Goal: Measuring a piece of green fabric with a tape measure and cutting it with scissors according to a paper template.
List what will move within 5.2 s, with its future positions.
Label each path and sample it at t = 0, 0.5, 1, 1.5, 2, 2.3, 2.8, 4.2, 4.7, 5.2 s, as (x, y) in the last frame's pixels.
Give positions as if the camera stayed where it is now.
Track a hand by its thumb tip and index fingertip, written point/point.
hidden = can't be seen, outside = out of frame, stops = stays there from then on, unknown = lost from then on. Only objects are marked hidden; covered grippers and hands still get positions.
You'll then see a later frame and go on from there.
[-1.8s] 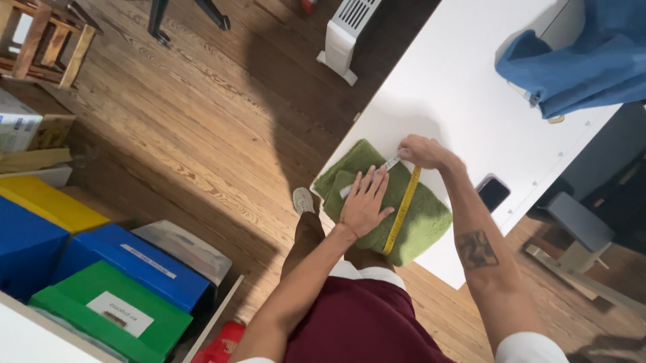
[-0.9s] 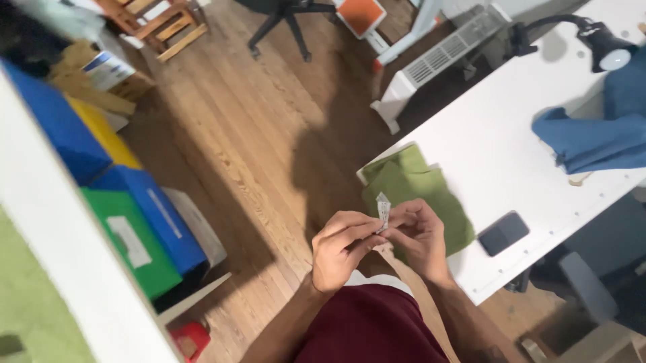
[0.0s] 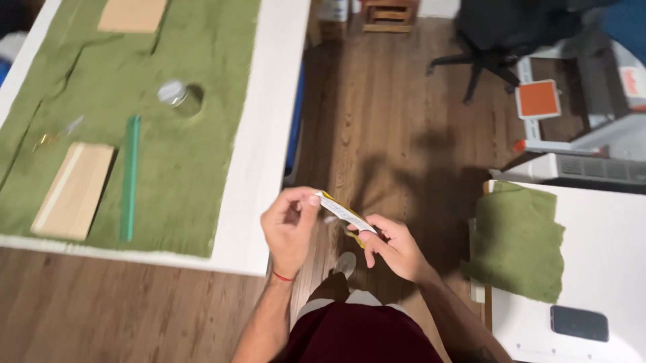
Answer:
yellow and white tape measure: (345, 213) (255, 278) (158, 338) (136, 359) (138, 356) (146, 347) (143, 338) (126, 348) (142, 339) (147, 336)
left hand: (315, 198)/(316, 195) (184, 282)/(189, 275) (73, 360)/(80, 352) outside outside outside outside/(62, 357) outside outside outside
right hand: (362, 235)/(355, 231) (301, 298)/(297, 292) (214, 340)/(219, 337) (197, 340)/(196, 336) (192, 343)/(190, 335) (201, 335)/(198, 326) (197, 335)/(195, 325) (181, 329)/(182, 320) (194, 326)/(196, 318) (199, 319)/(199, 314)

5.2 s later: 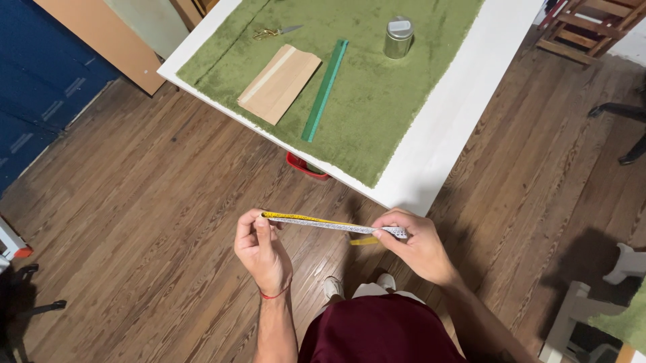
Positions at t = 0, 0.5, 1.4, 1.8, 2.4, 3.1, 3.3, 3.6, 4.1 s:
yellow and white tape measure: (333, 224) (334, 221) (355, 235) (340, 223) (362, 228) (514, 359) outside outside outside
left hand: (260, 221)/(265, 214) (267, 224)/(265, 221) (347, 238)/(347, 228) (333, 226)/(329, 222) (365, 228)/(367, 222) (519, 352)/(519, 351) outside outside outside
right hand: (376, 233)/(376, 229) (377, 227)/(376, 221) (356, 240)/(358, 237) (345, 229)/(347, 227) (381, 243)/(387, 237) outside/(513, 362) outside outside outside

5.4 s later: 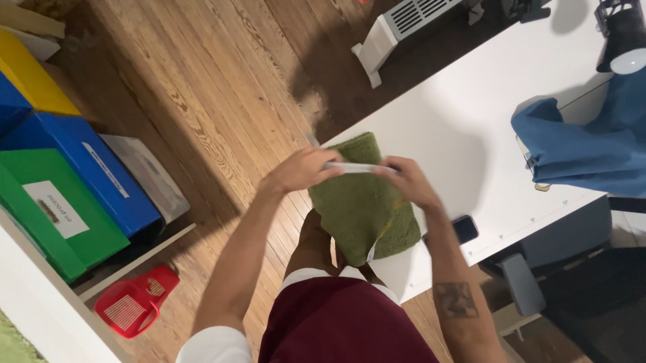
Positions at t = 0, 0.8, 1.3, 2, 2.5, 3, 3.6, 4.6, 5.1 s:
yellow and white tape measure: (363, 168) (363, 165) (361, 167) (386, 167) (386, 167) (387, 172) (407, 187) (442, 289) (437, 288)
left hand: (340, 171)/(336, 173) (339, 159)/(338, 151) (339, 155)/(333, 151) (364, 185)/(369, 169) (364, 185)/(369, 169) (388, 181)/(387, 159) (403, 194)/(402, 186) (414, 238)/(419, 238) (400, 262)/(401, 260)
right hand: (379, 171)/(379, 177) (381, 178)/(382, 185) (377, 179)/(383, 182) (399, 168)/(399, 163) (399, 163)/(397, 161) (394, 173)/(394, 175) (410, 195)/(413, 178) (453, 330)/(451, 319) (457, 311)/(451, 306)

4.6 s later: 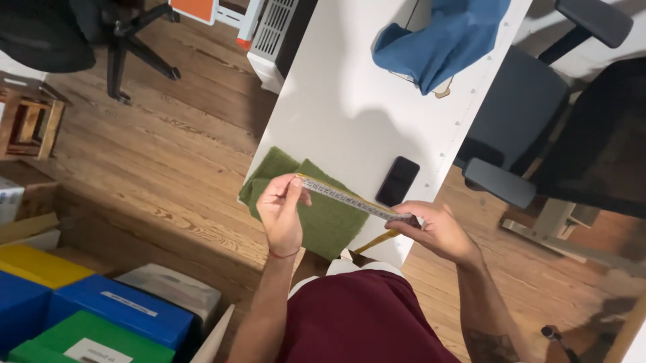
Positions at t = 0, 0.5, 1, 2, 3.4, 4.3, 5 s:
yellow and white tape measure: (353, 202) (346, 203) (315, 208) (255, 183) (250, 164) (268, 144) (270, 139)
left hand: (296, 181)/(302, 178) (288, 204)/(287, 202) (306, 208)/(312, 206) (240, 182)/(241, 186) (237, 164)/(235, 168) stops
right hand: (391, 225)/(387, 219) (387, 210)/(383, 209) (322, 207)/(321, 208) (265, 182)/(267, 179) (255, 163)/(260, 159) (277, 141)/(278, 139) (276, 132)/(274, 134)

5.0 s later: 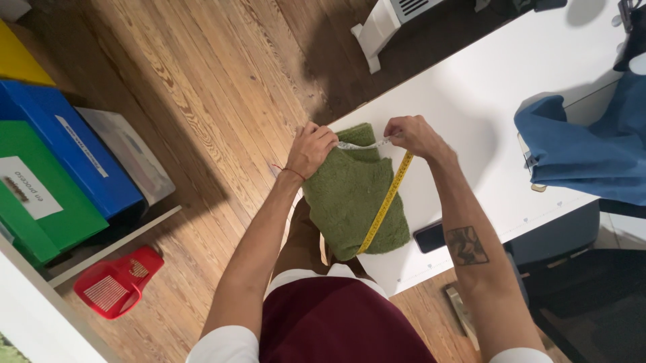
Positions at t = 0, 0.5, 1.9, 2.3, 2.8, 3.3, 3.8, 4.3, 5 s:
yellow and white tape measure: (386, 142) (385, 140) (383, 138) (383, 137) (386, 136) (377, 138) (379, 166) (367, 250) outside
left hand: (336, 144)/(334, 141) (335, 143)/(334, 141) (335, 142)/(333, 139) (336, 141)/(334, 138) (335, 138)/(331, 138) (329, 140)/(325, 138) (332, 167)/(329, 164) (313, 261)/(308, 254) outside
right hand: (394, 138)/(388, 136) (388, 135)/(390, 124) (389, 135)/(394, 124) (389, 134)/(394, 122) (390, 133)/(397, 123) (394, 136)/(404, 125) (403, 164)/(418, 149) (402, 244)/(424, 225) (300, 349)/(315, 333)

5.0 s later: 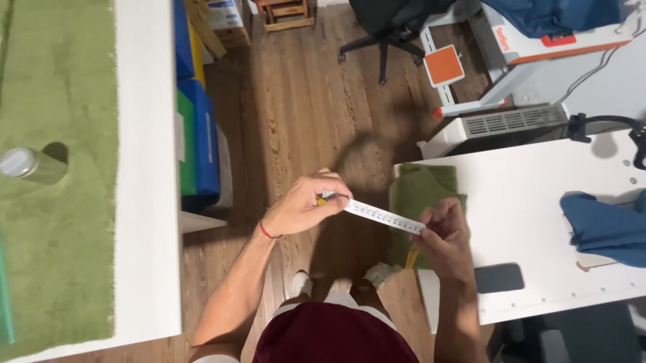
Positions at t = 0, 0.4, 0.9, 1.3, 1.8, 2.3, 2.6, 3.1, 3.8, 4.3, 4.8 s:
yellow and white tape measure: (384, 217) (319, 222) (311, 221) (313, 220) (315, 223) (315, 219) (336, 248) (332, 252) (328, 254) (323, 251) (320, 251)
left hand: (345, 204)/(347, 202) (273, 215)/(275, 211) (266, 216)/(267, 212) (272, 214)/(276, 212) (279, 220)/(282, 218) (280, 219)/(287, 202) (333, 256)/(336, 236) (326, 258)/(323, 251) (317, 266)/(314, 256) (293, 257)/(290, 250) (285, 259)/(281, 253)
right hand: (421, 230)/(440, 212) (369, 233)/(390, 214) (355, 230)/(374, 213) (352, 237)/(366, 220) (353, 237)/(369, 219) (354, 241)/(368, 220) (345, 247)/(357, 224) (342, 254)/(348, 228) (340, 260)/(338, 232) (354, 256)/(351, 227) (358, 257)/(351, 229)

